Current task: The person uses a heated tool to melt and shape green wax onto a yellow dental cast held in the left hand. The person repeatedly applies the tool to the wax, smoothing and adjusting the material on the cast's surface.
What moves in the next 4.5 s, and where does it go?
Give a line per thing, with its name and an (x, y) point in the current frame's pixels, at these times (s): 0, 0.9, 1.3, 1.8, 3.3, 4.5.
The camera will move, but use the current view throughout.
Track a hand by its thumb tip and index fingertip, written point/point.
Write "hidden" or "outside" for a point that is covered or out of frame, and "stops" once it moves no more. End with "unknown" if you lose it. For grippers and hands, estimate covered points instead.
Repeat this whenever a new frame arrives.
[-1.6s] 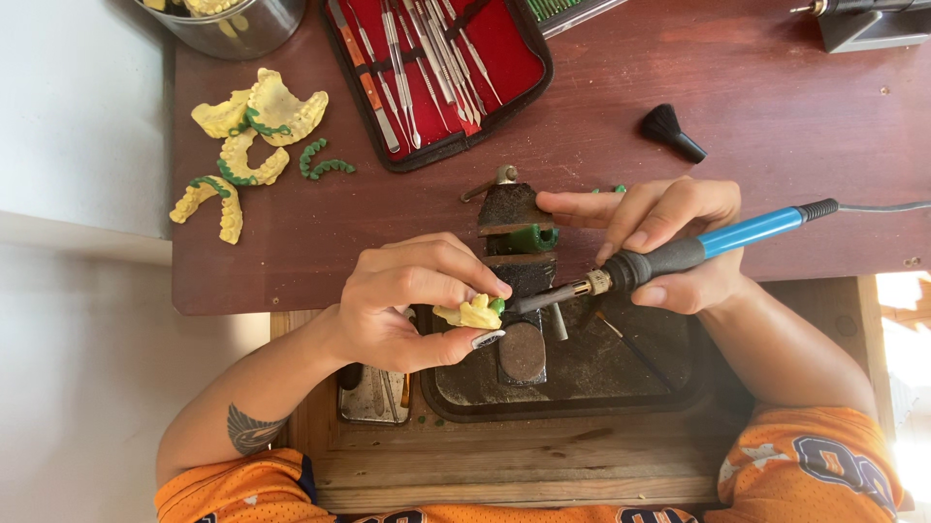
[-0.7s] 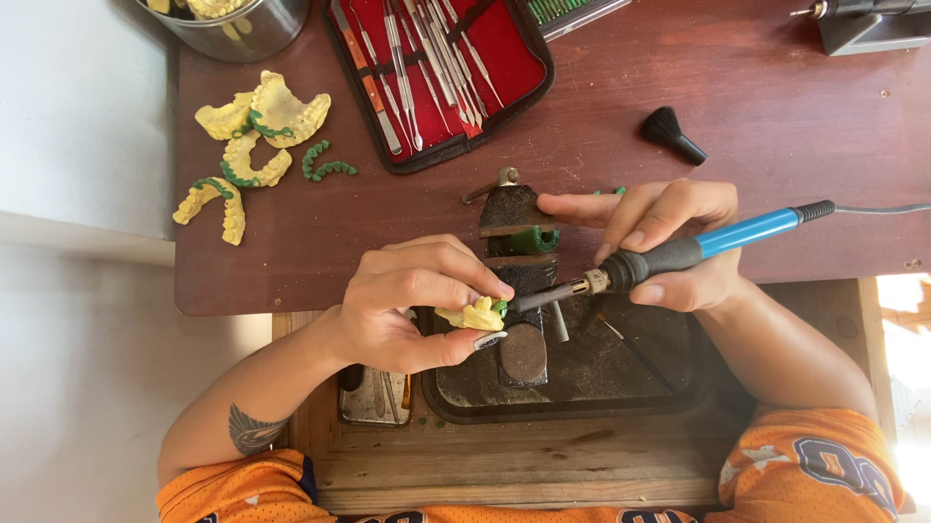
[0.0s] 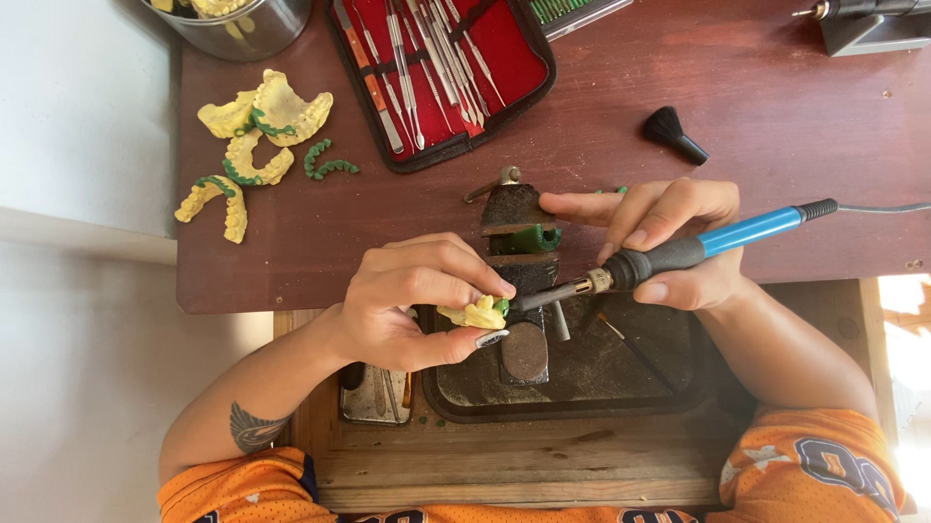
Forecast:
yellow dental cast with green wax tooth: (477, 312) (479, 312) (479, 312) (479, 312) (473, 290) (477, 296)
blue-handled soldering iron: (676, 254) (677, 254) (678, 252) (676, 250) (730, 199) (729, 196)
left hand: (490, 335)/(474, 309) (490, 334)/(478, 306) (490, 333)/(474, 307) (490, 333)/(474, 307) (477, 323)/(460, 283) (480, 327)/(469, 261)
right hand: (644, 289)/(643, 248) (646, 289)/(644, 247) (646, 287)/(645, 245) (646, 286)/(643, 244) (684, 224)/(694, 186) (684, 218)/(692, 187)

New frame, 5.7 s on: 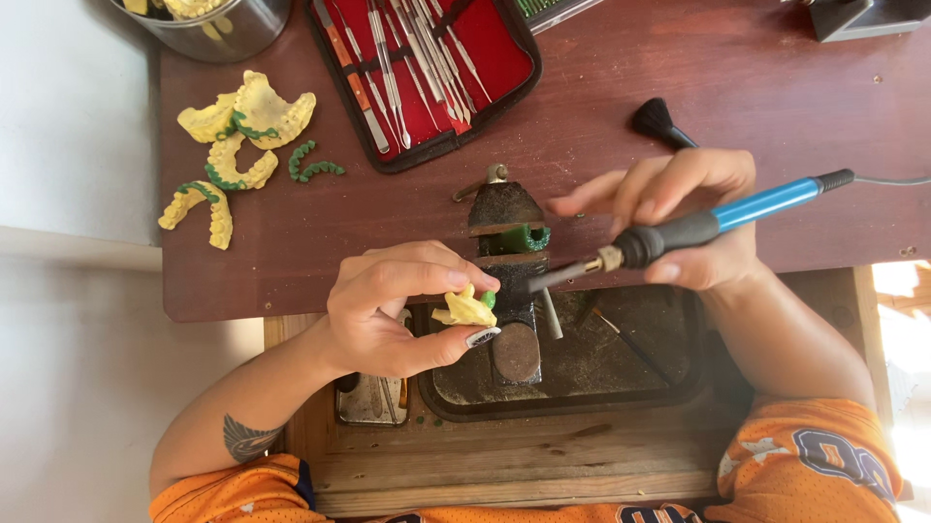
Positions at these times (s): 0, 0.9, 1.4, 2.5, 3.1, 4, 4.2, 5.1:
yellow dental cast with green wax tooth: (467, 307) (467, 307) (468, 307) (468, 307) (468, 308) (466, 308) (467, 307) (463, 285)
blue-handled soldering iron: (689, 230) (666, 242) (665, 239) (669, 235) (667, 234) (666, 237) (665, 237) (728, 196)
left hand: (474, 333)/(460, 285) (474, 333)/(467, 280) (474, 333)/(467, 283) (476, 333)/(469, 283) (478, 334)/(467, 281) (476, 335)/(469, 281) (476, 335)/(469, 281) (466, 319)/(450, 251)
right hand: (659, 278)/(651, 219) (641, 287)/(633, 241) (639, 284)/(630, 238) (642, 274)/(636, 231) (642, 277)/(636, 231) (642, 282)/(635, 234) (641, 282)/(633, 233) (694, 227)/(693, 181)

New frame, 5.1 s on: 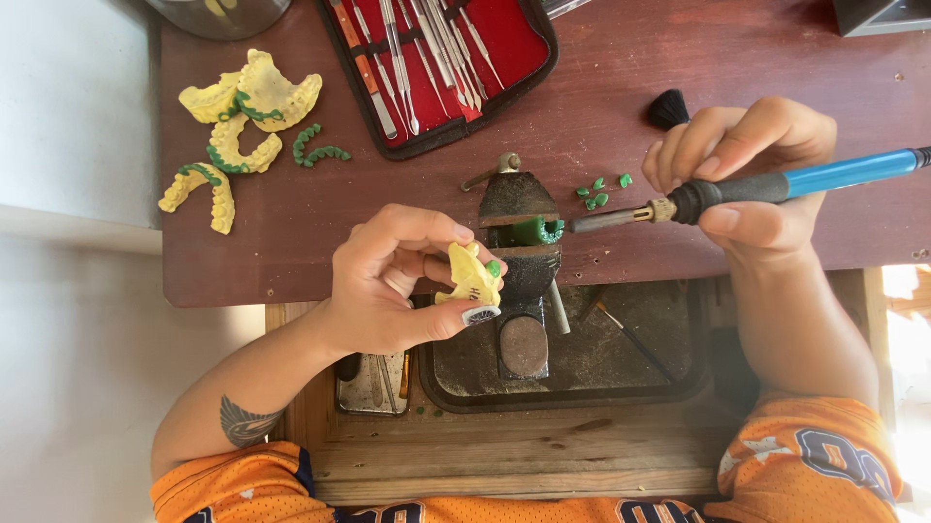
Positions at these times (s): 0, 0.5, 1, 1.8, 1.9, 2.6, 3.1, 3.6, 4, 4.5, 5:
blue-handled soldering iron: (752, 190) (743, 194) (743, 193) (744, 190) (742, 190) (697, 230) (681, 233) stops
right hand: (715, 222)/(715, 174) (698, 223)/(706, 178) (697, 225)/(705, 180) (698, 220)/(706, 178) (695, 219)/(706, 178) (665, 282)/(651, 219) (646, 275)/(651, 226) (644, 274)/(652, 225) (645, 275)/(651, 227) (646, 272)/(651, 224) (653, 269)/(653, 218)

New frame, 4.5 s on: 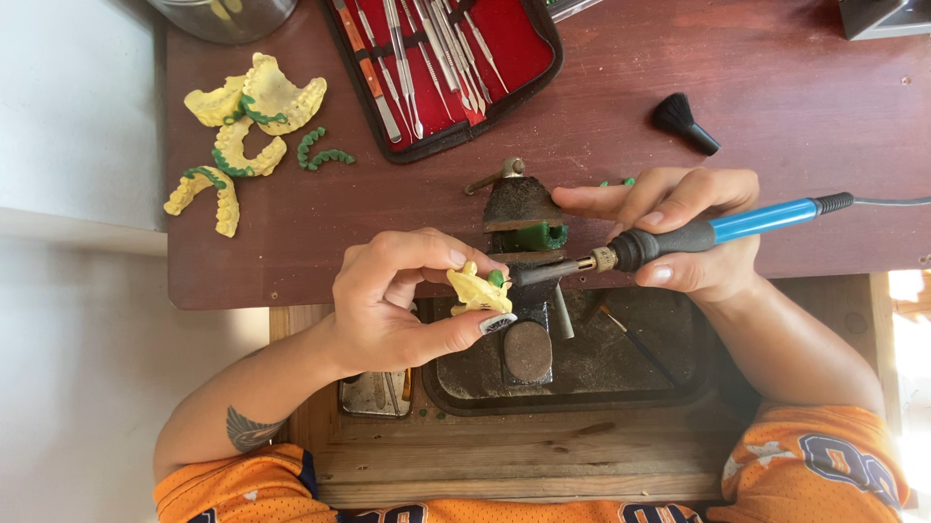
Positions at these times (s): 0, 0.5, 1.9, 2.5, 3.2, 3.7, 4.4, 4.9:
blue-handled soldering iron: (687, 237) (687, 235) (685, 234) (685, 234) (689, 230) (773, 195) (751, 199) (749, 199)
left hand: (490, 321)/(458, 259) (489, 324)/(458, 259) (489, 324)/(458, 259) (489, 324)/(458, 259) (485, 323)/(460, 258) (459, 308)/(464, 235) (476, 303)/(475, 222) (484, 331)/(474, 237)
right hand: (651, 279)/(656, 231) (658, 275)/(658, 224) (651, 275)/(656, 224) (650, 277)/(656, 226) (658, 272)/(660, 221) (728, 237)/(732, 177) (696, 234)/(712, 184) (695, 235)/(710, 185)

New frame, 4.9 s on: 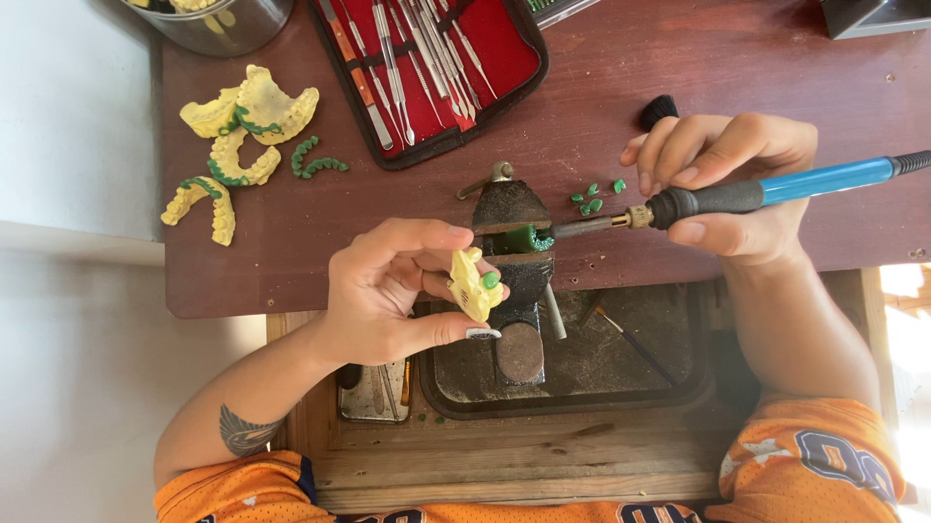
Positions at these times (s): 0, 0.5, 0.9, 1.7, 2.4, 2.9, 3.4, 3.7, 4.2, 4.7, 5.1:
blue-handled soldering iron: (732, 198) (733, 197) (731, 197) (733, 194) (672, 233) stops
right hand: (680, 234)/(694, 185) (680, 235)/(692, 187) (679, 233)/(693, 187) (682, 229)/(691, 184) (641, 278)/(640, 223) stops

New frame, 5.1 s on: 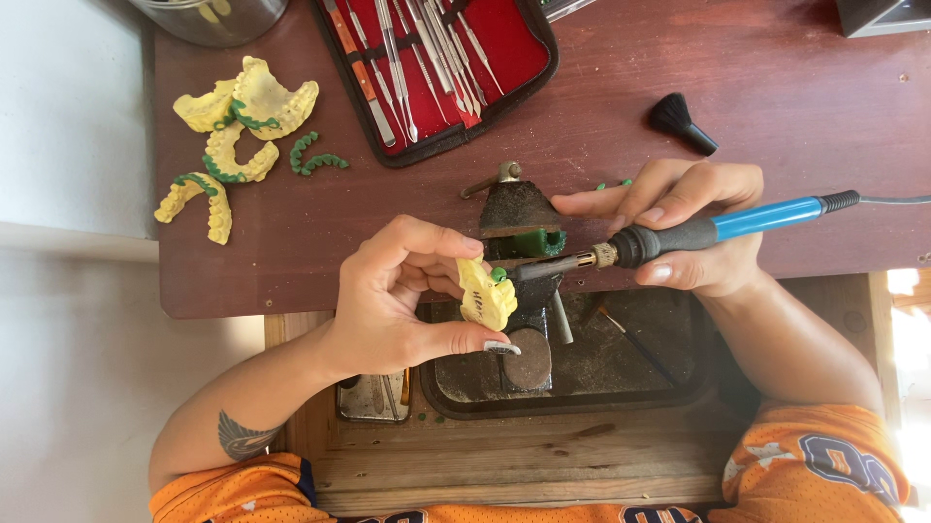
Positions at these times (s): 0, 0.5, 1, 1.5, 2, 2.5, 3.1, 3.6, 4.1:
blue-handled soldering iron: (688, 235) (686, 235) (687, 233) (685, 235) (713, 225) (763, 203) (750, 204) stops
left hand: (491, 351)/(472, 255) (490, 354)/(473, 257) (490, 352)/(473, 255) (491, 352)/(475, 255) (487, 352)/(473, 254) (477, 341)/(478, 235) (484, 350)/(479, 245) stops
right hand: (652, 281)/(657, 226) (652, 280)/(655, 226) (653, 277)/(656, 222) (650, 277)/(658, 225) (676, 267)/(679, 214) (714, 233)/(723, 187) (697, 233)/(713, 188) stops

